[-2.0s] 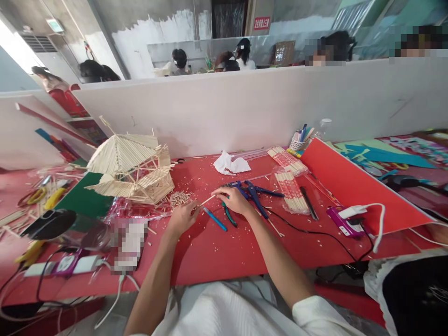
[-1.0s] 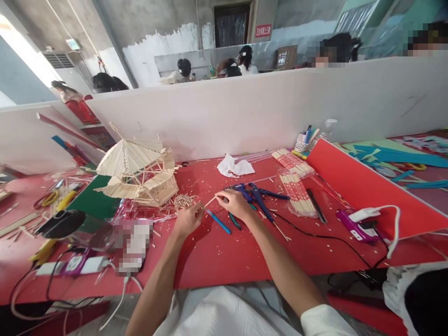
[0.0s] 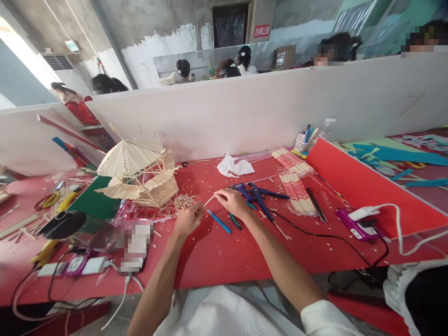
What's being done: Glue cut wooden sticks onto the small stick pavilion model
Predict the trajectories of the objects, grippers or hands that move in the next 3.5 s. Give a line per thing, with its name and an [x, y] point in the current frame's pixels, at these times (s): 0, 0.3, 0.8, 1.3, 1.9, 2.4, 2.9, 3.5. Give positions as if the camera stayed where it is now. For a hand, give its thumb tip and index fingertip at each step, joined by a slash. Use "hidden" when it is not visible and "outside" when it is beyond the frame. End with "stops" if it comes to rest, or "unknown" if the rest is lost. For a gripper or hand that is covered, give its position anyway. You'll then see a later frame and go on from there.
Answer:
long thin wooden stick: [208, 202] [208, 201] [208, 202] [209, 204] [210, 202] [200, 200] [192, 212] [201, 204]
left hand: [203, 208]/[204, 210] [204, 208]/[204, 209] [203, 207]/[204, 209] [203, 208]/[206, 208] [203, 207]/[206, 207] [201, 205]/[202, 197] [195, 199]/[197, 196] [200, 207]/[202, 203]
right hand: [217, 195]/[213, 197] [218, 194]/[214, 196] [216, 195]/[215, 197] [219, 199]/[218, 203] [224, 194]/[222, 196] [250, 190]/[256, 186] [253, 199]/[257, 190] [255, 190]/[258, 185]

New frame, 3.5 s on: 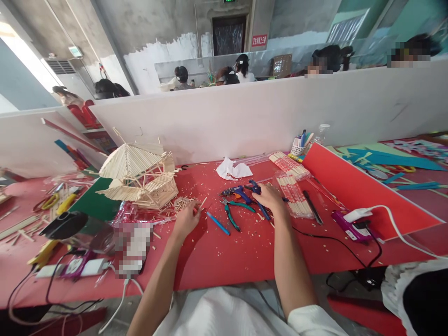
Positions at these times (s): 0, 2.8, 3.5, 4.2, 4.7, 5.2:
long thin wooden stick: [200, 206] [196, 217] stops
left hand: [200, 209]/[201, 206] [196, 191]/[196, 184] [190, 199]/[197, 189] [192, 201]/[199, 191] [193, 191]/[196, 186] [195, 184]/[195, 184]
right hand: [253, 193]/[256, 188] [213, 168]/[212, 169] [210, 176]/[210, 174] [213, 176]/[213, 176] [213, 175]/[215, 177] [215, 161]/[216, 170]

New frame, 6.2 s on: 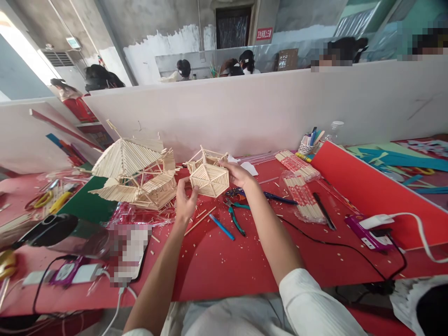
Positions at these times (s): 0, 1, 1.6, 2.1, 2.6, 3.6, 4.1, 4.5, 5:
left hand: [197, 185]/[193, 180] [198, 190]/[195, 182] [202, 188]/[193, 182] [197, 187]/[194, 181] [202, 187]/[192, 182] [201, 189]/[191, 180] [201, 191]/[193, 181] [194, 191]/[197, 183] [193, 194]/[196, 190]
right hand: [217, 160]/[214, 167] [217, 161]/[215, 164] [215, 162]/[213, 166] [215, 162]/[214, 166] [214, 163]/[214, 167] [213, 163]/[211, 167] [215, 164]/[214, 168] [215, 168]/[216, 172] [215, 175]/[213, 174]

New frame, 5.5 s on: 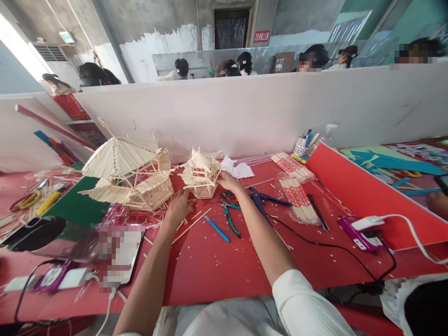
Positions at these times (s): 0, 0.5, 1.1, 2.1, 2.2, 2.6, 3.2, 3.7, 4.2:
left hand: [193, 200]/[192, 191] [188, 203]/[191, 202] [180, 205]/[188, 204] [174, 209]/[185, 204] [174, 207]/[183, 204] [178, 201]/[181, 202] [173, 205]/[187, 199] [199, 216]/[199, 216] [198, 214]/[197, 214]
right hand: [212, 179]/[210, 179] [214, 178]/[212, 178] [213, 178]/[212, 176] [216, 179]/[214, 177] [216, 179]/[214, 177] [218, 178]/[216, 178] [218, 186]/[221, 187] [220, 193]/[224, 195] [221, 197]/[227, 197]

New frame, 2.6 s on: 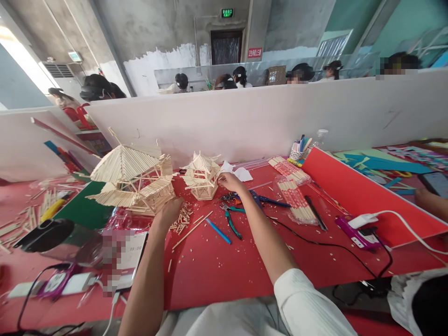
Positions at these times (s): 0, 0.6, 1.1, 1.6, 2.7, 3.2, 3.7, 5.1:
long thin wooden stick: [193, 230] [193, 230] [193, 229] [198, 220] [207, 192] [199, 185] [196, 186] [192, 186]
left hand: [180, 205]/[183, 207] [175, 209]/[189, 203] [201, 219]/[201, 220] [200, 217]/[199, 218] [202, 200]/[203, 198] [190, 198]/[194, 189] [177, 201]/[189, 190] [178, 200]/[187, 190]
right hand: [218, 182]/[216, 182] [219, 189]/[221, 191] [220, 196]/[225, 198] [221, 200]/[227, 200] [218, 179]/[220, 180] [211, 180]/[209, 183] [211, 187]/[206, 190] [207, 186]/[200, 187]

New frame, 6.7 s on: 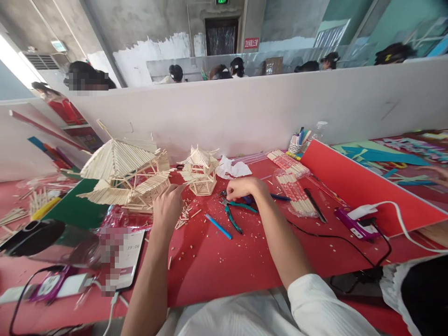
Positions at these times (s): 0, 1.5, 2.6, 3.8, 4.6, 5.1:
light blue marker pen: [218, 227] hidden [211, 172] [203, 178] stops
right hand: [228, 201]/[233, 204] [215, 218]/[207, 205] [202, 178]/[198, 183] stops

